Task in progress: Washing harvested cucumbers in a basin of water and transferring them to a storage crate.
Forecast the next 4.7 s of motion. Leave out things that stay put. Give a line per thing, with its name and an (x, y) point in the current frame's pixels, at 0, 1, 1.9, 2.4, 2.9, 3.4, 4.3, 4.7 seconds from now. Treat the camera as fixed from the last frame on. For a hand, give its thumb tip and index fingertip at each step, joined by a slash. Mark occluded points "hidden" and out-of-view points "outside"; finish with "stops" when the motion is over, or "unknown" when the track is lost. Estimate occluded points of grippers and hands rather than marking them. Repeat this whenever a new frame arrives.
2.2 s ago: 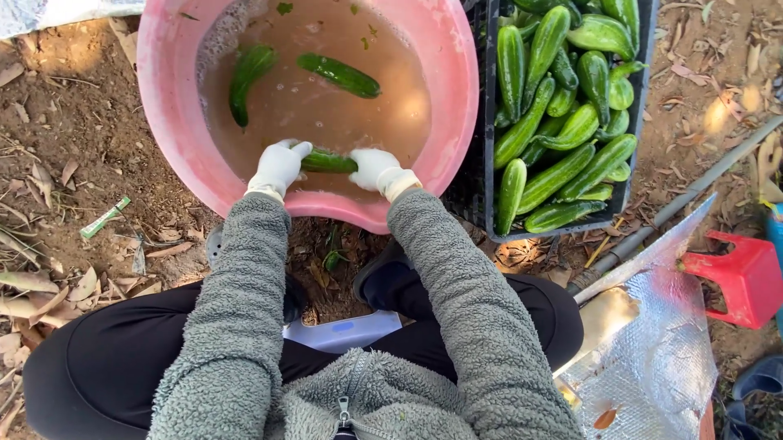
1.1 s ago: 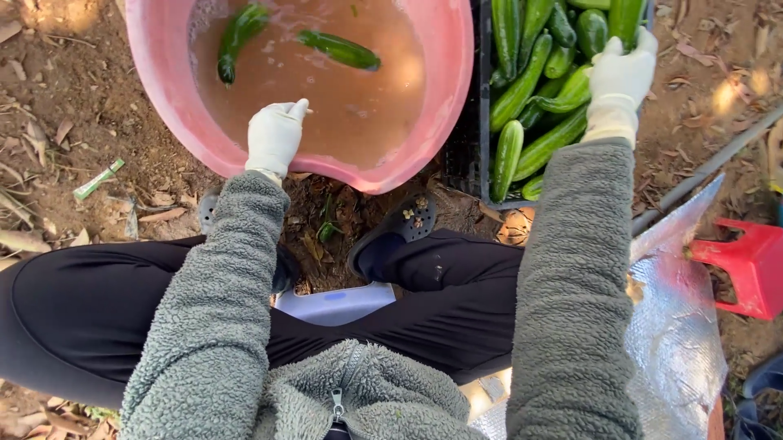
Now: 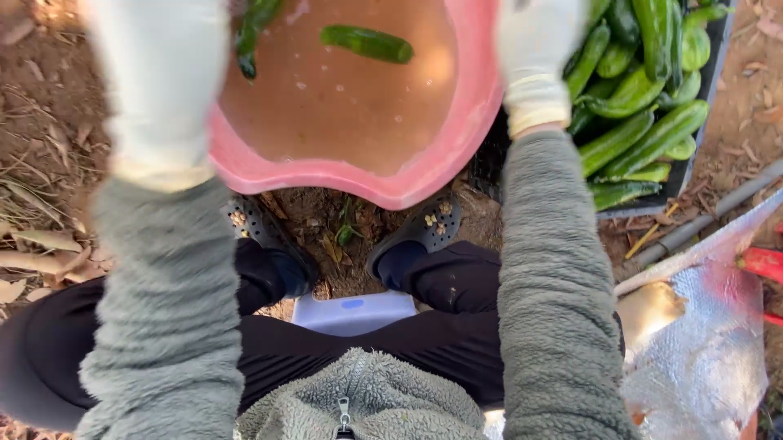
thick green cucumber: (367, 44) (329, 61) (344, 100) (345, 82) (349, 86) (348, 87) (348, 90) (346, 105)
left hand: (151, 54)/(144, 73) (333, 60)/(334, 78) (327, 86)/(317, 91) (314, 69)/(314, 63) (318, 81)/(315, 63) (316, 81)/(306, 76) (319, 84)/(306, 84) (329, 103)/(307, 82)
right hand: outside/(487, 17) (319, 76)/(332, 67) (361, 71)/(379, 80) (370, 50)/(372, 65) (385, 55)/(378, 67) (378, 52)/(363, 59) (372, 69)/(378, 65) (355, 77)/(376, 97)

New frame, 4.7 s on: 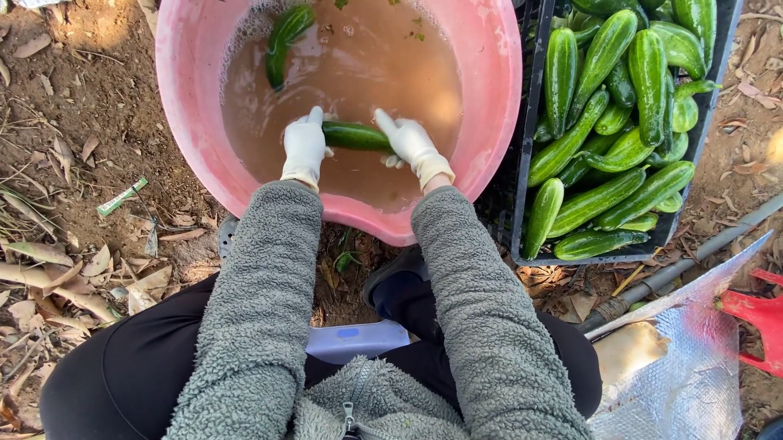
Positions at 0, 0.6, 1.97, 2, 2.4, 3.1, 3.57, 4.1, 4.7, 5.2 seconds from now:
thick green cucumber: (357, 137) (347, 144) (328, 123) (327, 123) (330, 132) (466, 54) (660, 112) (567, 115) stops
left hand: (341, 134)/(320, 112) (332, 123)/(319, 129) (323, 94)/(306, 107) (322, 95)/(307, 107) (311, 103)/(322, 110) (327, 103)/(336, 104) (302, 102)/(322, 94) (255, 91)/(272, 84) (245, 56)/(260, 72) (269, 43)/(270, 45)
right hand: (370, 114)/(387, 131) (373, 161)/(374, 147) (340, 105)/(353, 133) (339, 110)/(352, 129) (328, 160)/(339, 131) (446, 77)/(461, 64) (637, 111)/(683, 104) (534, 42)/(557, 9) (294, 12)/(318, 5) outside

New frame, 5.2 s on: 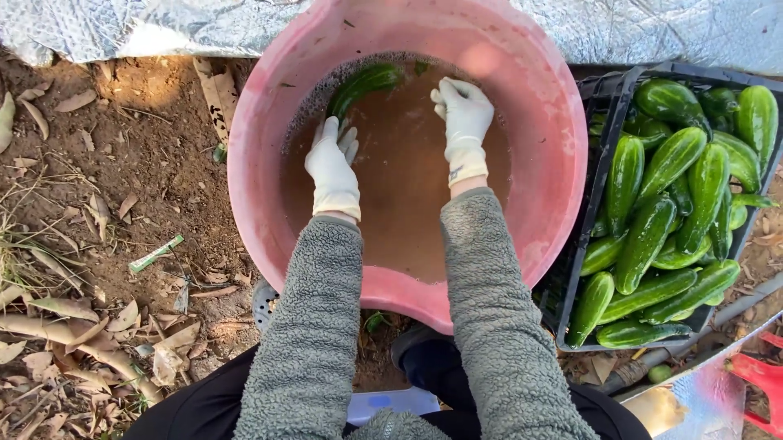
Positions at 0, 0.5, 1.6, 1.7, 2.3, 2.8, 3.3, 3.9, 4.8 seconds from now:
curved green cucumber: (360, 86) (337, 121) (374, 154) (379, 157) (392, 183) (399, 180) (396, 151) (419, 177) (386, 172)
left hand: (331, 123)/(327, 120) (321, 161)/(313, 151) (348, 173)/(352, 172) (353, 175)/(359, 176) (392, 203)/(376, 206) (384, 176)/(366, 163) (405, 159)/(391, 165) (418, 170)/(405, 182) (396, 162)/(382, 158)
right hand: (440, 82)/(441, 80) (362, 52)/(362, 51) (394, 184)/(391, 131) (405, 181)/(400, 139) (407, 191)/(396, 170) (394, 204)/(425, 187) (404, 170)/(406, 198) (439, 138)/(444, 146) (389, 196)/(394, 173)

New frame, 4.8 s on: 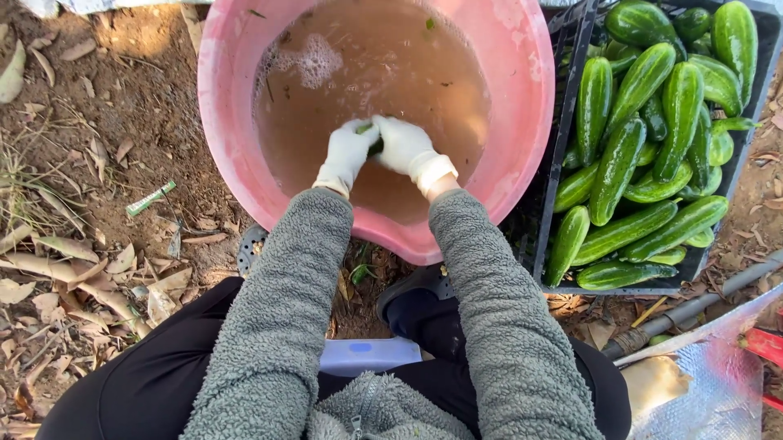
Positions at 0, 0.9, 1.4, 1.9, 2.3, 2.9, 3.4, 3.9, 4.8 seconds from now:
curved green cucumber: (371, 137) (383, 131) (376, 139) (376, 133) (380, 135) (708, 117) (651, 185) (651, 185) hidden
left hand: (380, 126)/(368, 124) (387, 137)/(377, 113) (374, 120)/(360, 112) (373, 119)/(369, 111) (371, 125)/(355, 114) (365, 134)/(370, 132) (338, 143)/(345, 140) (254, 113)/(263, 104) outside
right hand: (371, 155)/(375, 133) (386, 150)/(399, 139) (384, 132)/(397, 135) (364, 161)/(381, 143) (389, 150)/(398, 138) (685, 154)/(703, 146) (641, 201)/(701, 192) (482, 210)/(496, 185) (206, 135)/(194, 97)

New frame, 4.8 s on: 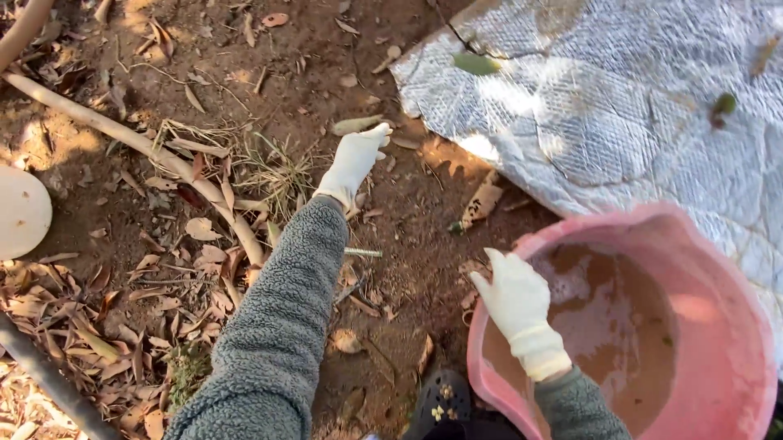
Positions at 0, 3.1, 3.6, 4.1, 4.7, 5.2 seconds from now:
red plastic bucket: hidden outside (375, 80) (398, 132) (464, 188) (524, 246)
pile of unwashed cucumbers: hidden outside (376, 90) (397, 139) (461, 198) (530, 258)
bright green cucumber: hidden outside (187, 130) stops
left hand: (389, 124)/(390, 132) (126, 17)/(141, 5) (310, 25)/(315, 20) (357, 82)/(357, 66) (457, 149)/(465, 109) (580, 230)/(595, 186)
right hand: (473, 279)/(489, 253) outside (413, 152)/(423, 151) (418, 205)/(427, 201) (487, 274)/(461, 276) (504, 314)/(489, 301)

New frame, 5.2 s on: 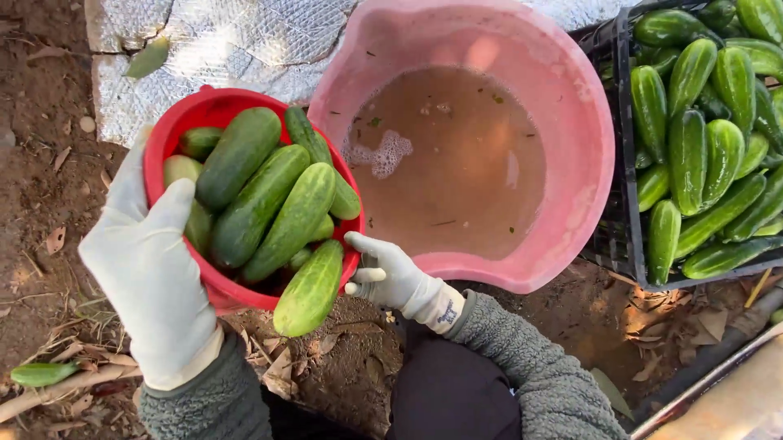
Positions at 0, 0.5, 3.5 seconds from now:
red plastic bucket: (251, 202) (244, 204) (353, 129)
pile of unwashed cucumbers: (263, 205) (346, 171) (480, 194)
left hand: (189, 179)/(151, 132) (267, 120)/(274, 106) unknown
right hand: (352, 236)/(333, 240) (367, 229)/(358, 228) (396, 192)/(385, 178)

